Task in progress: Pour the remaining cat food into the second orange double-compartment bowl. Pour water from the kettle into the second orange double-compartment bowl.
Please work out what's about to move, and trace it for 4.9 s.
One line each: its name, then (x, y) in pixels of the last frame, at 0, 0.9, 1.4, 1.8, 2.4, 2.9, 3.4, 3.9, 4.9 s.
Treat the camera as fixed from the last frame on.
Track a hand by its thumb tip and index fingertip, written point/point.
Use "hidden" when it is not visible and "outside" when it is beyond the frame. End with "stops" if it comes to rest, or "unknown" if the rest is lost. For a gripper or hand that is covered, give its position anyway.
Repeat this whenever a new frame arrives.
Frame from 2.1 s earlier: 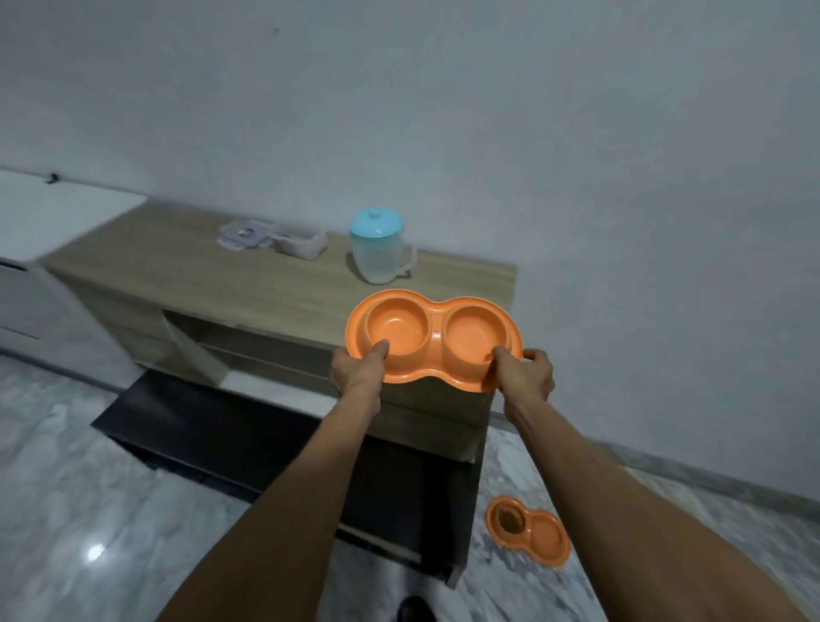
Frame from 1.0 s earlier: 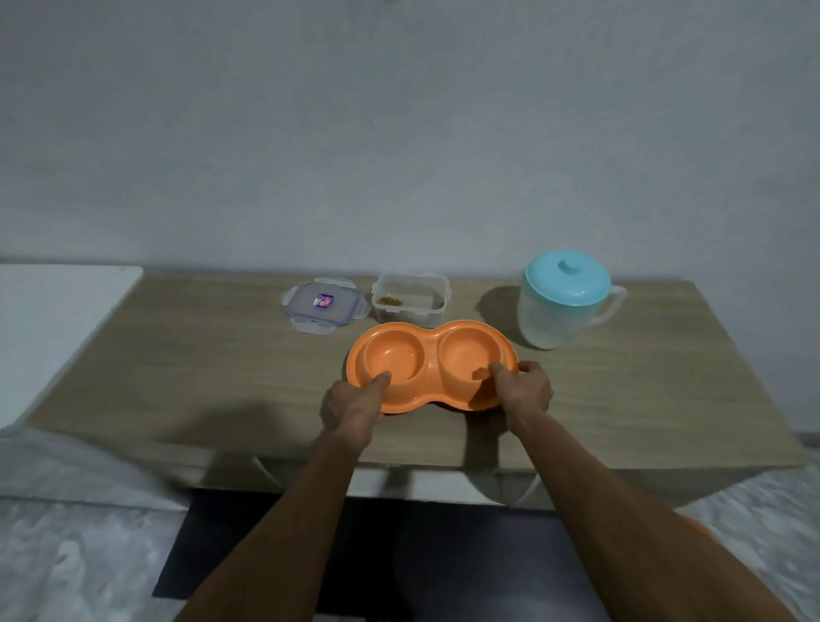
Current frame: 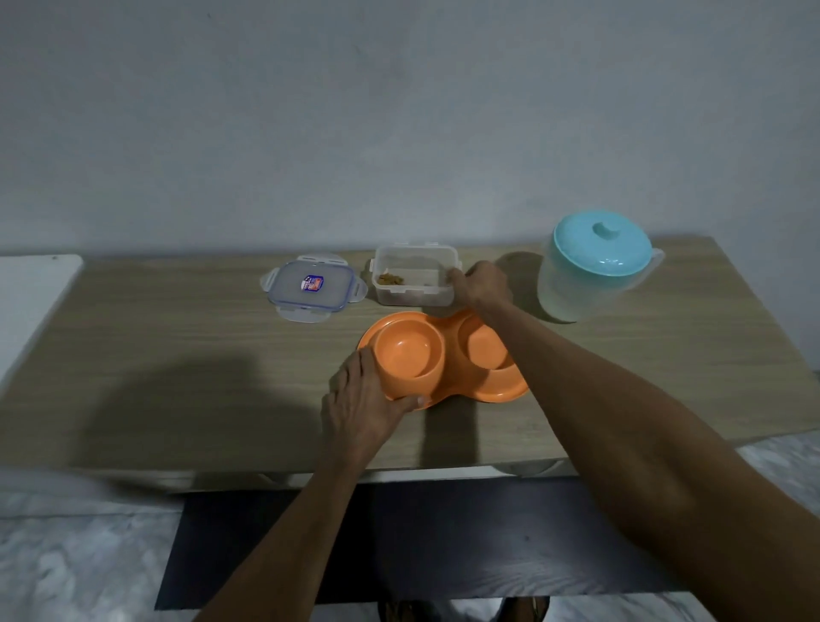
clear plastic food container: (415, 274) (424, 295) (416, 311) (409, 321) (408, 333) (430, 294) (425, 263) (423, 269) (423, 270)
left hand: (429, 402)/(368, 347) (423, 401)/(367, 346) (420, 401)/(367, 347) (420, 400)/(367, 347) (421, 401)/(364, 343) (422, 401)/(369, 350) (423, 401)/(366, 347) (422, 400)/(367, 346) (518, 374)/(454, 318)
right hand: (447, 265)/(461, 289) (461, 309)/(481, 311) (443, 347)/(459, 341) (438, 365)/(453, 355) (439, 370)/(449, 365) (466, 305)/(484, 306) (458, 263)/(466, 268) (457, 272)/(460, 275) (667, 286)/(650, 293)

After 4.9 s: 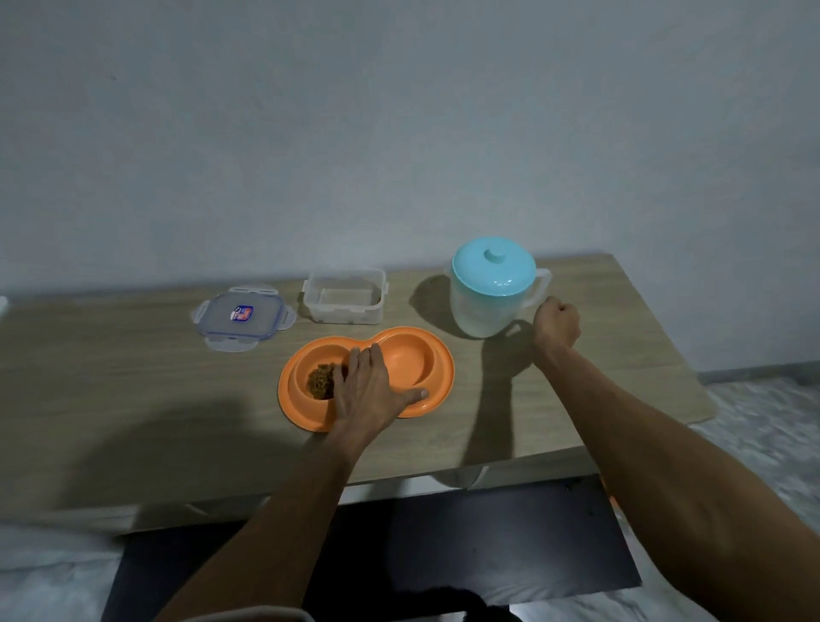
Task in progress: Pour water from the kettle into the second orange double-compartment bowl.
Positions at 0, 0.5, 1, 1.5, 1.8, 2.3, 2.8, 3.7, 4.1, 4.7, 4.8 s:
water pitcher with turquoise lid: (492, 286) (492, 284) (478, 295) (469, 310) (468, 316) (465, 315) (464, 312) (464, 310) (464, 311) (471, 308) (471, 308)
right hand: (555, 302)/(546, 308) (529, 261)/(525, 273) (518, 262)/(530, 271) (509, 260)/(522, 276) (504, 264)/(514, 285) (498, 263)/(507, 285) (496, 259)/(505, 280) (498, 257)/(508, 277) (497, 256)/(504, 278) (509, 261)/(519, 277) (512, 264)/(523, 278)

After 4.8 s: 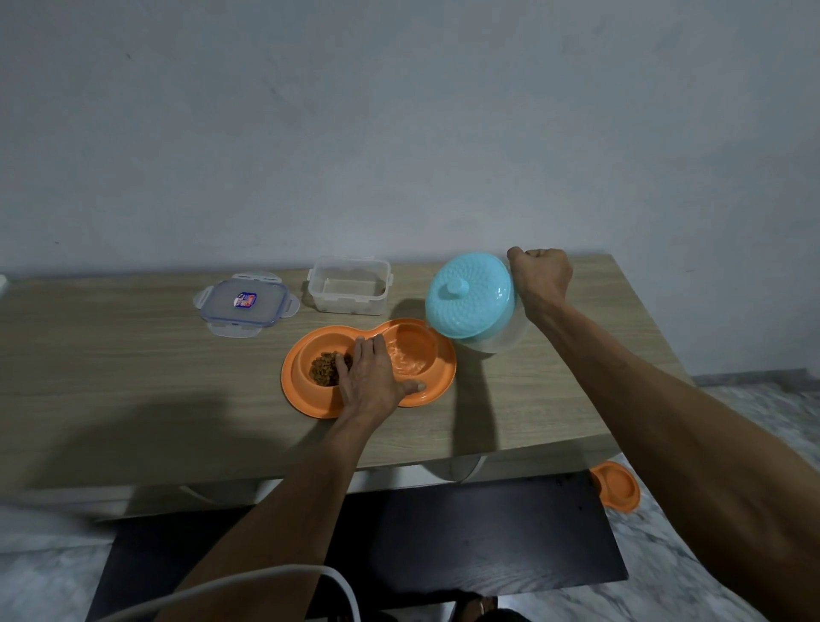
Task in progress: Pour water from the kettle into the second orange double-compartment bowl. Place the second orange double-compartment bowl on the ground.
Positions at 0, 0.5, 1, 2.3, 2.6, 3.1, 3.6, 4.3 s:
orange double-compartment pet bowl: (369, 367) (373, 365) (376, 364) (357, 367) (359, 366) (364, 369) (413, 394) (799, 501)
water pitcher with turquoise lid: (477, 300) (485, 276) (476, 272) stops
left hand: (424, 381)/(379, 334) (423, 380)/(376, 332) (424, 380)/(375, 332) (292, 330)/(266, 313) (309, 326)/(293, 321) (309, 352)/(300, 342) (361, 366)/(336, 342) (690, 435)/(648, 401)
right hand: (517, 258)/(528, 272) (524, 260)/(532, 264) (510, 257)/(510, 263) (446, 344)/(445, 345) (441, 338)/(441, 340) (434, 348)/(441, 341) (486, 372)/(493, 374) outside

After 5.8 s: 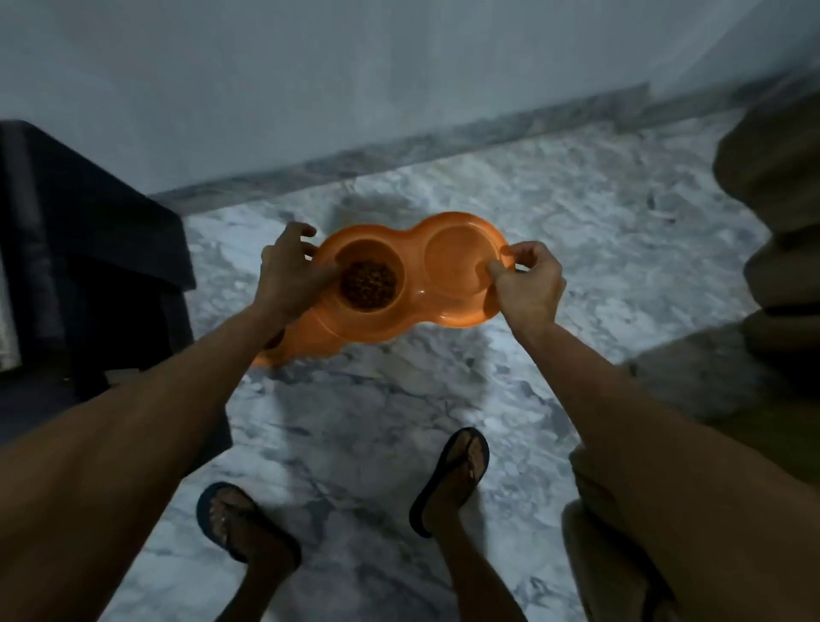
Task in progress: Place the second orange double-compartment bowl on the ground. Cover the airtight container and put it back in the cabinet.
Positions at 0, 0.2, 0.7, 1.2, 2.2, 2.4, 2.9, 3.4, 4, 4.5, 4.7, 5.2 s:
orange double-compartment pet bowl: (411, 276) (414, 299) (417, 311) (415, 314) (393, 322) stops
left hand: (344, 263)/(313, 234) (364, 291)/(342, 268) (375, 306)/(361, 290) (380, 306)/(359, 290) unknown
right hand: (487, 260)/(501, 251) (468, 290)/(479, 284) (458, 304)/(466, 300) (458, 311)/(464, 304) outside unknown

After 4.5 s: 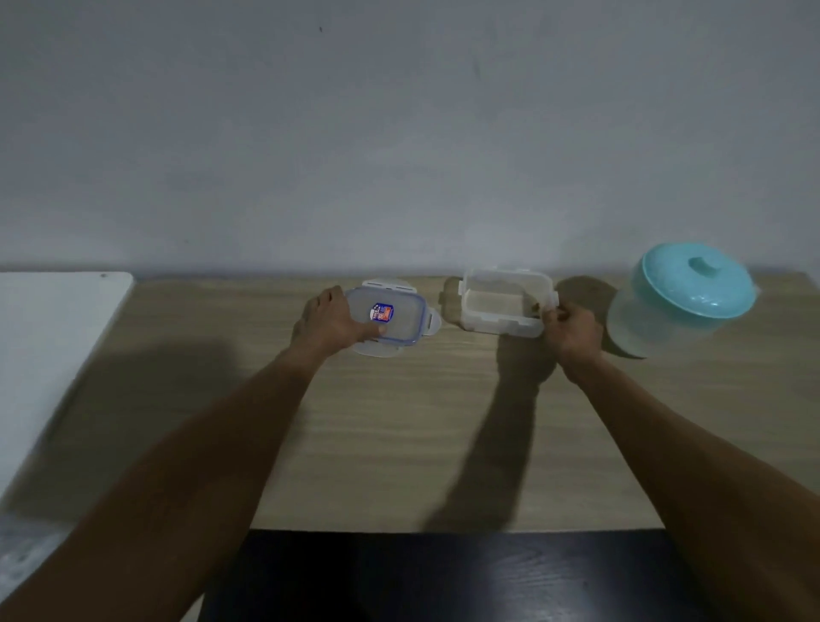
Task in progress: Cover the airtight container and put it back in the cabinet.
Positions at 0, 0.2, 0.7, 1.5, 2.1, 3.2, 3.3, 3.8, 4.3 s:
clear plastic food container: (507, 303) (503, 308) (500, 311) (500, 323) (512, 323) (494, 320) stops
clear snap lid with blue seal: (383, 315) (384, 315) (378, 312) (486, 282) (504, 299) (494, 298) stops
left hand: (390, 330)/(345, 310) (389, 341)/(349, 310) (380, 334)/(339, 290) (446, 262)/(446, 263) (465, 279)/(460, 276) (465, 300)/(439, 273) (465, 300)/(440, 272) (451, 298)/(445, 266) (474, 300)/(438, 274)
right hand: (548, 309)/(552, 314) (544, 311)/(545, 319) (545, 314)/(536, 323) (567, 309)/(532, 327) (554, 307)/(542, 311) (537, 307)/(533, 321) (536, 309)/(534, 323) (533, 316)/(547, 311) (523, 315)/(566, 286)

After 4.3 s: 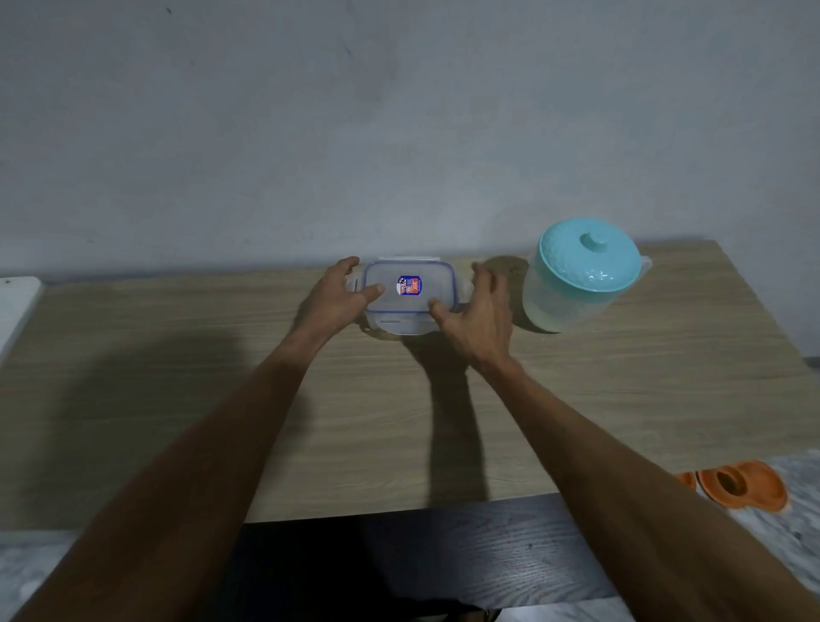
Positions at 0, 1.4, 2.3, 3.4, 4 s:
clear plastic food container: (410, 308) (410, 307) (411, 311) outside (336, 487)
clear snap lid with blue seal: (410, 286) (410, 288) (411, 292) (350, 613) (331, 473)
left hand: (384, 287)/(356, 262) (394, 304)/(380, 273) (380, 312)/(376, 305) outside/(298, 610) (306, 502)/(277, 476)
right hand: (430, 300)/(475, 268) (435, 286)/(452, 305) (432, 291)/(437, 308) (396, 613)/outside (367, 478)/(372, 476)

